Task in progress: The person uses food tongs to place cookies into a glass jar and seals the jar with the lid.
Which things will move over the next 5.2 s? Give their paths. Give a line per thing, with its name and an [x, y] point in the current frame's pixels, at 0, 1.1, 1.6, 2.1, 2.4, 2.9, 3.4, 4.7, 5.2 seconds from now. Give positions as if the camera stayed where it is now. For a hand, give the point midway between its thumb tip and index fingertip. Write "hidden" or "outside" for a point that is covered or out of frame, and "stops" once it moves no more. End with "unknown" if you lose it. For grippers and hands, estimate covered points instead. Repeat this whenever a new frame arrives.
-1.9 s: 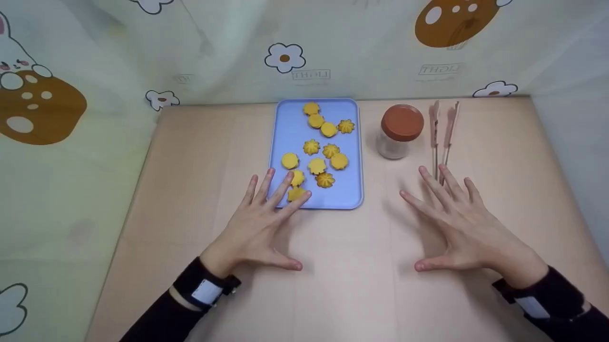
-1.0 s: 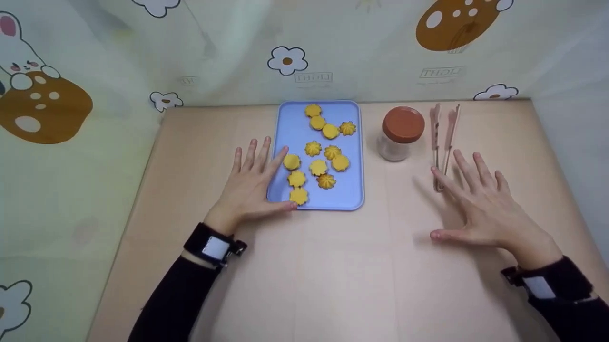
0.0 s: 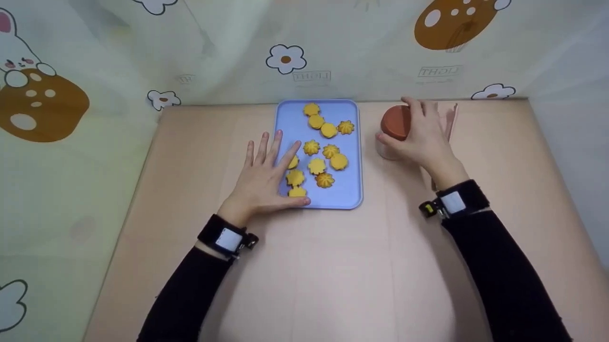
clear glass jar: [392, 144] [372, 162] [354, 209] [346, 217] [344, 217] [341, 201] [336, 196] [348, 227] [343, 222]
round brown jar lid: [401, 122] [386, 139] [367, 187] [354, 208] [353, 210] [358, 195] [356, 191] [359, 217] [349, 209]
left hand: [300, 174] [325, 167] [347, 200] [358, 217] [355, 216] [353, 205] [348, 198] [360, 230] [355, 220]
right hand: [386, 119] [371, 136] [347, 191] [337, 214] [337, 217] [340, 197] [343, 190] [347, 200] [343, 203]

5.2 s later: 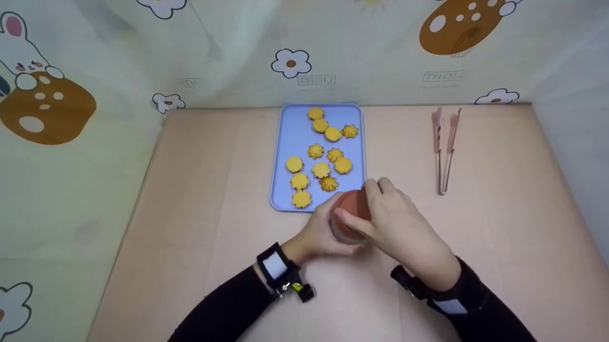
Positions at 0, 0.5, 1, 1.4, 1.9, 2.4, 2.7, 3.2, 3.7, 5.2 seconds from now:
round brown jar lid: [354, 213] [355, 224] [356, 223] [362, 221] [358, 219] [363, 226] [375, 220] [399, 151] [400, 156] [401, 157]
left hand: [360, 224] [359, 233] [361, 230] [363, 231] stops
right hand: [348, 206] [338, 231] [331, 229] [357, 199] [348, 221] [349, 240] [364, 227] [391, 155] [394, 157] [444, 149]

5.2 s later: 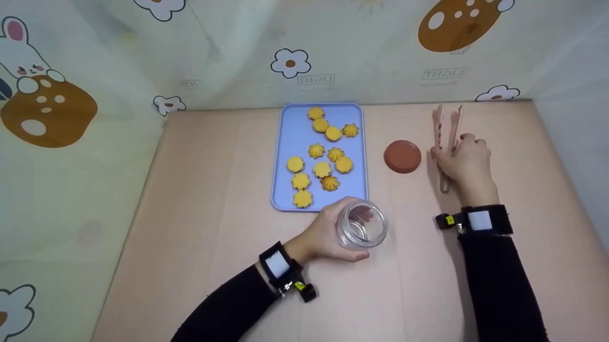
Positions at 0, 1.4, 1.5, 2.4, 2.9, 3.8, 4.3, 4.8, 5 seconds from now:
clear glass jar: [361, 225] [360, 226] [360, 226] [361, 227] [361, 226] [360, 227] [362, 228] [364, 232] [366, 236]
pink food tongs: [445, 144] [461, 118] [457, 115] [380, 159] [381, 163] [372, 175] [370, 180] [369, 176] [370, 175]
right hand: [445, 146] [461, 125] [455, 122] [380, 167] [379, 171] [375, 180] stops

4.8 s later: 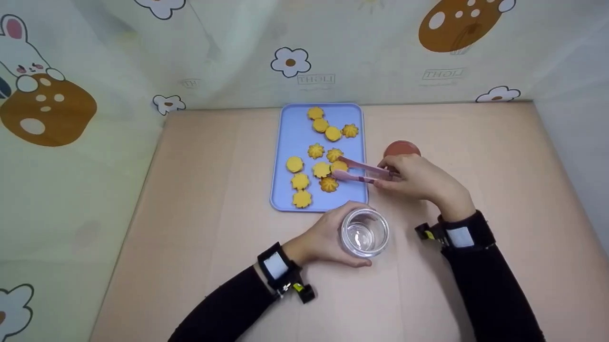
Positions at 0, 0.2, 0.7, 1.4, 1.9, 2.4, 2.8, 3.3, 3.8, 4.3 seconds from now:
clear glass jar: [364, 233] [366, 237] [361, 236] [355, 234] [345, 227] stops
pink food tongs: [369, 174] [370, 175] [370, 175] [368, 174] [379, 165] [393, 182] [391, 202] [388, 213] [387, 216] [388, 218]
yellow flower-shaped cookie: [339, 168] [339, 169] [341, 170] [340, 170] [342, 159] [351, 177] [346, 200] [346, 214] [347, 219] [339, 230]
left hand: [368, 241] [369, 244] [366, 241] [358, 242] [349, 235] [349, 231] stops
right hand: [375, 181] [374, 182] [378, 182] [374, 182] [384, 173] [405, 192] [402, 212] [398, 221] stops

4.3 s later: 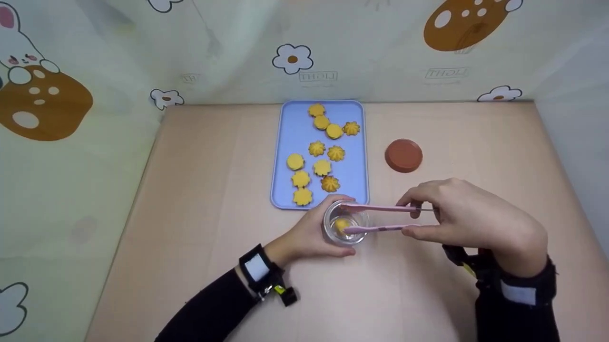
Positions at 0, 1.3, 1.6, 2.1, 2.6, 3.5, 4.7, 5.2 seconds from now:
pink food tongs: [390, 219] [398, 178] [396, 157] [373, 132] [359, 131] [356, 141] [372, 144] [386, 163]
yellow flower-shaped cookie: [334, 131] [334, 131] [334, 131] [334, 131] [334, 131] [329, 132] [339, 134] [339, 161]
right hand: [400, 226] [409, 192] [404, 169] [376, 139] [359, 139] [361, 149] [377, 155] [397, 174]

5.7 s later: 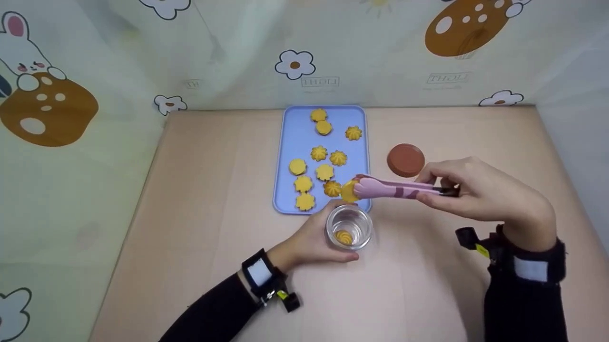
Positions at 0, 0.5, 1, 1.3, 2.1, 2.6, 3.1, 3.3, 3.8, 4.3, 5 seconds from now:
pink food tongs: [402, 190] [401, 211] [396, 221] [394, 223] [395, 227] [395, 222] [397, 209] [398, 198] [399, 166] [384, 145] [377, 132]
yellow flower-shaped cookie: [350, 192] [350, 217] [347, 227] [347, 228] [351, 226] stops
right hand: [417, 201] [415, 221] [409, 229] [407, 231] [405, 235] [409, 230] [407, 220] [408, 210] [405, 176] [389, 156] [375, 136]

